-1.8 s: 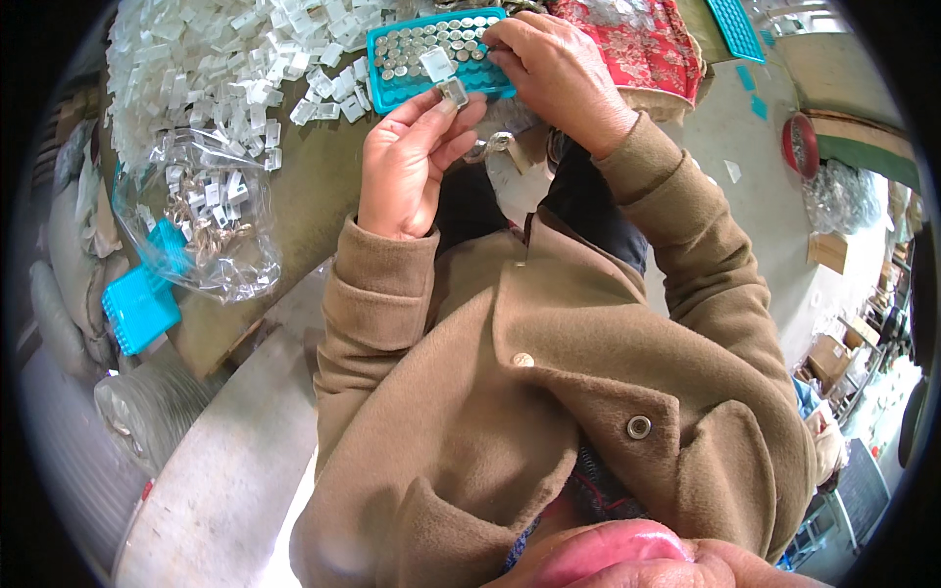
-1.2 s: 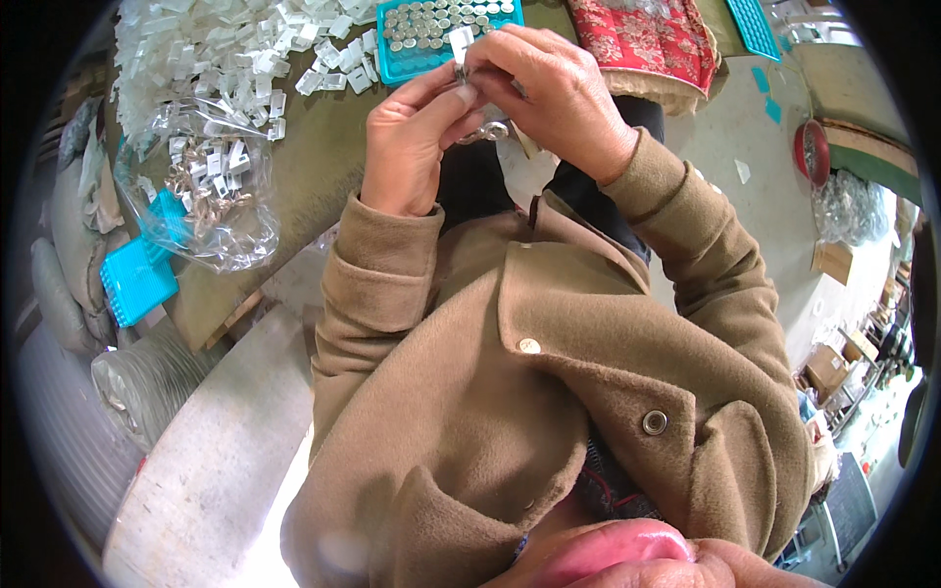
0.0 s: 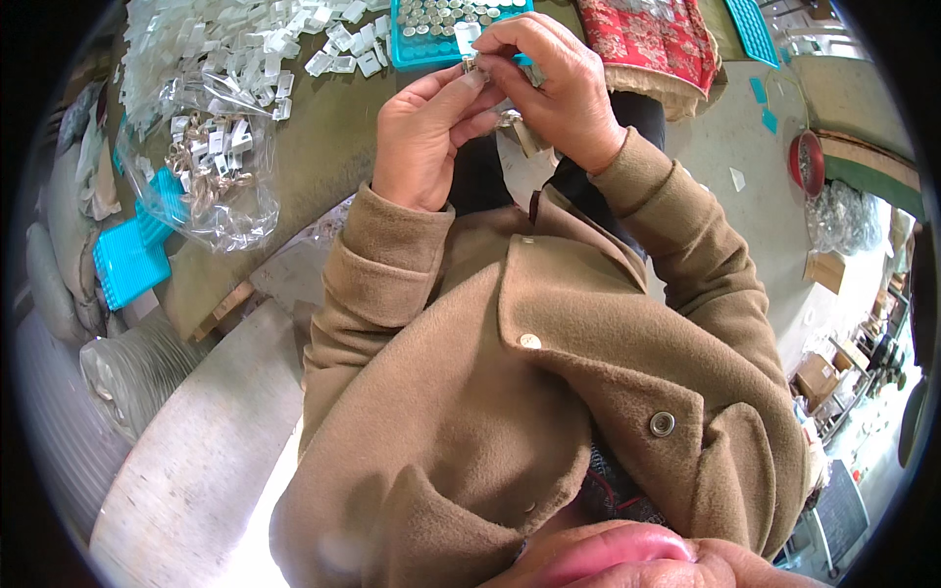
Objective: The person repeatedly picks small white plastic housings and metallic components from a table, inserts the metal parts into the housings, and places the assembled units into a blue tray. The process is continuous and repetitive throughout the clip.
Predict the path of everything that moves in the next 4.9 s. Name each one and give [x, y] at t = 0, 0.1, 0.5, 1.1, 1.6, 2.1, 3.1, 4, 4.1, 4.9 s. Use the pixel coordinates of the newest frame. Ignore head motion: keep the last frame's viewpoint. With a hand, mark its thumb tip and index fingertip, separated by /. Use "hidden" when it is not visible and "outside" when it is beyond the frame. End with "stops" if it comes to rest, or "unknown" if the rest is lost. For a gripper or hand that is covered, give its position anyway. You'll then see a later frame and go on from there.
white plastic housing with red LED wire: [469, 47] [471, 50] [474, 68] [490, 79] [500, 88] [536, 92] [562, 85] [550, 92] stops
silver button cell battery: [470, 65] [471, 68] [471, 79] [488, 93] [499, 93] hidden hidden hidden hidden hidden
left hand: [467, 73]/[480, 63] [469, 76]/[481, 66] [477, 89]/[472, 62] [459, 95]/[482, 81] [467, 86]/[481, 87] [494, 78]/[530, 85] [555, 81]/[573, 85] [545, 87]/[568, 91] stops
right hand: [490, 56]/[484, 41] [489, 64]/[481, 50] [493, 75]/[493, 59] [483, 67]/[475, 78] [508, 86]/[472, 74] [548, 107]/[540, 78] [616, 67]/[607, 31] [635, 28]/[631, 23] [648, 21]/[640, 16] [640, 51]/[640, 47]

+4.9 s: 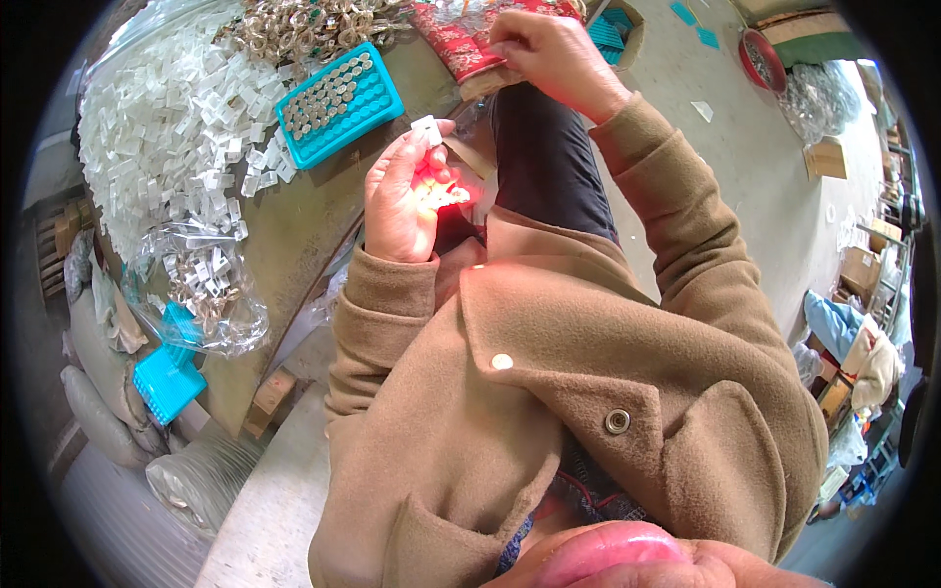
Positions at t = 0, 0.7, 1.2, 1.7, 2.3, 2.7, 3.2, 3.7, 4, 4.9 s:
white plastic housing with red LED wire: [426, 132] [393, 131] [380, 145] [356, 154] [363, 162] [265, 217] hidden hidden hidden hidden
white hinged plastic housing: hidden hidden hidden hidden hidden hidden [271, 174] [260, 184] [265, 191] [265, 200]
left hand: [412, 131]/[442, 120] [363, 141]/[400, 129] [360, 147]/[383, 143] [334, 160]/[355, 155] [358, 157]/[367, 166] [249, 188]/[255, 184] [272, 176]/[263, 183] [262, 193]/[258, 192] [262, 200]/[264, 178] [266, 188]/[281, 171]
right hand: [498, 44]/[497, 40] [398, 113]/[389, 111] [388, 139]/[379, 133] [371, 131]/[364, 133] [368, 153]/[365, 148] [320, 94]/[320, 91] [267, 18]/[269, 14] [261, 21]/[258, 21] [260, 22]/[252, 24] [273, 121]/[262, 122]

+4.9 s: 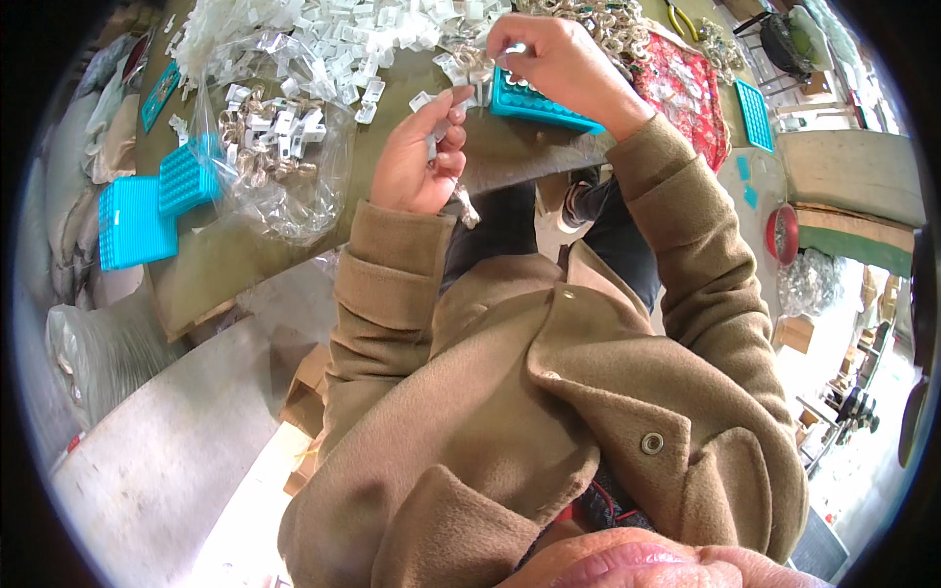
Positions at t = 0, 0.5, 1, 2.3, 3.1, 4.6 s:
white hinged plastic housing: [423, 104] [423, 95] [418, 88] [354, 87] [375, 95] [454, 234]
coiled LED wire with small circuit board: [470, 62] [471, 99] [462, 108] [470, 59] [446, 106] hidden
coiled LED wire bundle: [463, 65] [464, 93] [446, 80] [408, 97] [402, 92] hidden
left hand: [442, 95]/[457, 94] [453, 88]/[462, 84] [446, 86]/[455, 93] [395, 76]/[398, 77] [388, 79]/[397, 80] [483, 244]/[495, 235]
right hand: [510, 52]/[497, 43] [502, 94]/[492, 83] [472, 77]/[458, 54] [488, 58]/[485, 51] [465, 93]/[453, 79] [525, 221]/[506, 214]

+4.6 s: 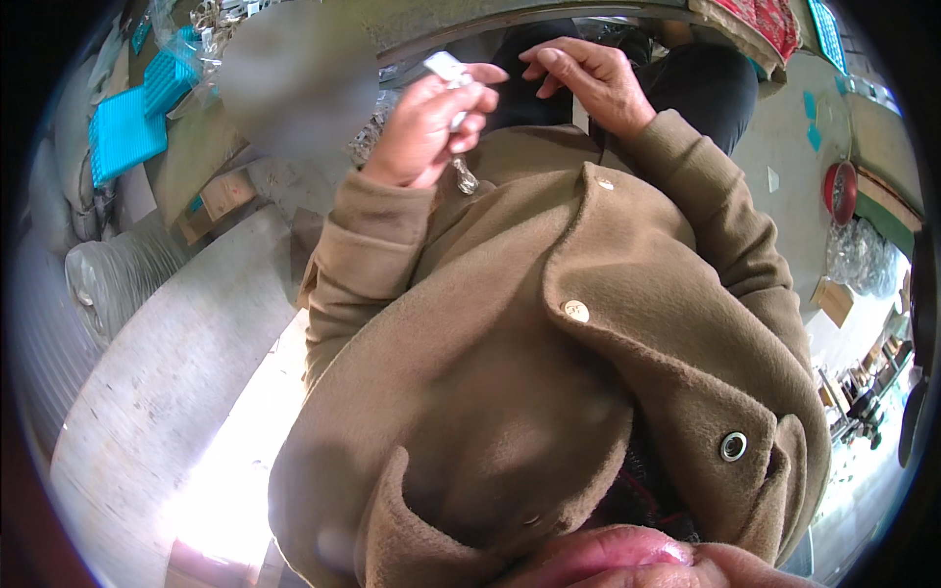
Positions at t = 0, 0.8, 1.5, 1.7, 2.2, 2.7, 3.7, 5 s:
white hinged plastic housing: [447, 69] [442, 17] outside outside outside outside outside outside
coiled LED wire with small circuit board: hidden outside outside outside outside outside outside [564, 30]
left hand: [481, 78]/[501, 74] [444, 25]/[476, 25] outside outside outside outside outside outside
right hand: [542, 62]/[522, 58] outside outside outside outside outside outside outside

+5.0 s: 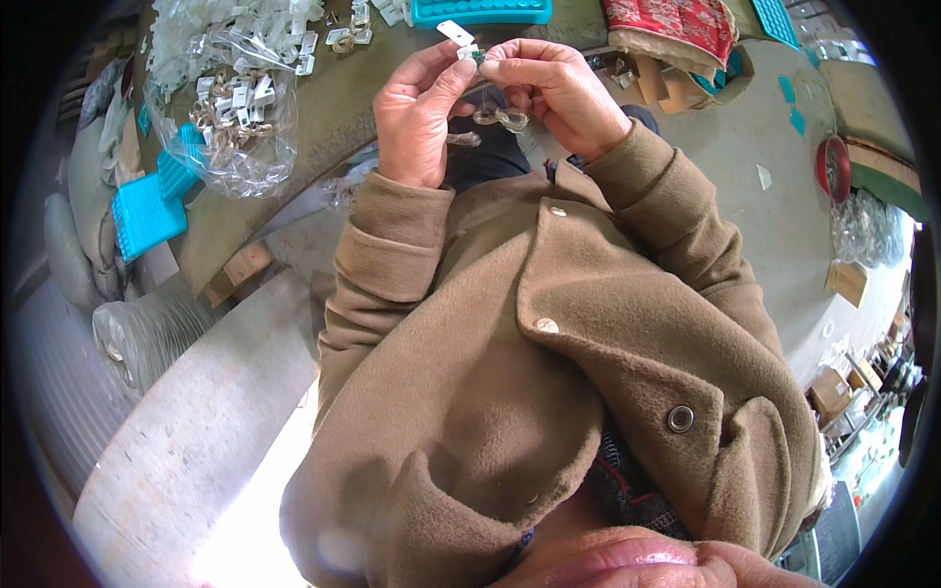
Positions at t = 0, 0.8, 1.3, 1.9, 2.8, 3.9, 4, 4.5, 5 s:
white hinged plastic housing: [463, 44] [449, 56] [443, 54] [446, 59] [438, 41] [463, 20] [459, 23] [464, 37] [455, 30]
coiled LED wire with small circuit board: [493, 106] [495, 99] [483, 78] [495, 90] [482, 64] hidden hidden [504, 67] [494, 79]
silver button cell battery: hidden hidden hidden hidden hidden [461, 31] [457, 34] [467, 49] [456, 42]
left hand: [462, 65]/[459, 43] [438, 52]/[458, 51] [430, 50]/[445, 49] [421, 59]/[447, 48] [433, 55]/[440, 41] [459, 45]/[466, 29] [461, 51]/[465, 34] [450, 46]/[465, 44] [447, 43]/[462, 39]
right hand: [490, 66]/[484, 67] [506, 51]/[502, 57] [489, 64]/[490, 77] [487, 63]/[482, 84] outside [473, 37]/[472, 20] [471, 40]/[471, 27] [497, 1]/outside outside

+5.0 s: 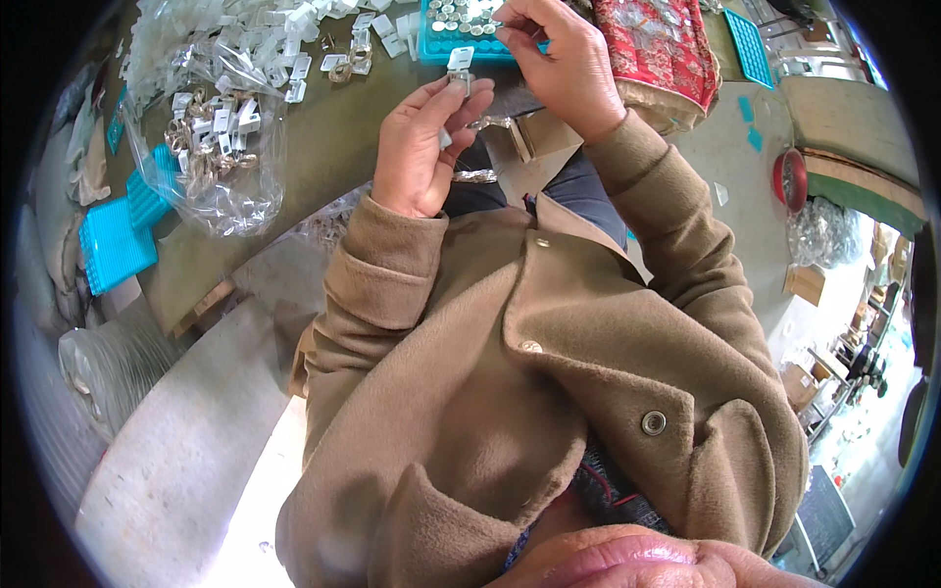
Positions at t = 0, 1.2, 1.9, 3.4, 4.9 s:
white hinged plastic housing: [460, 69] [469, 87] [488, 90] [453, 55] [466, 61]
coiled LED wire with small circuit board: [496, 123] [485, 139] [509, 128] [481, 100] [481, 103]
silver button cell battery: [460, 82] [467, 99] [485, 95] [450, 65] [466, 72]
left hand: [452, 83]/[466, 79] [476, 104]/[473, 86] [468, 96]/[481, 92] [450, 76]/[454, 62] [457, 79]/[463, 71]
right hand: [514, 35]/[512, 26] [493, 95]/[485, 86] [519, 86]/[507, 69] [494, 89]/[480, 73] [501, 106]/[481, 88]

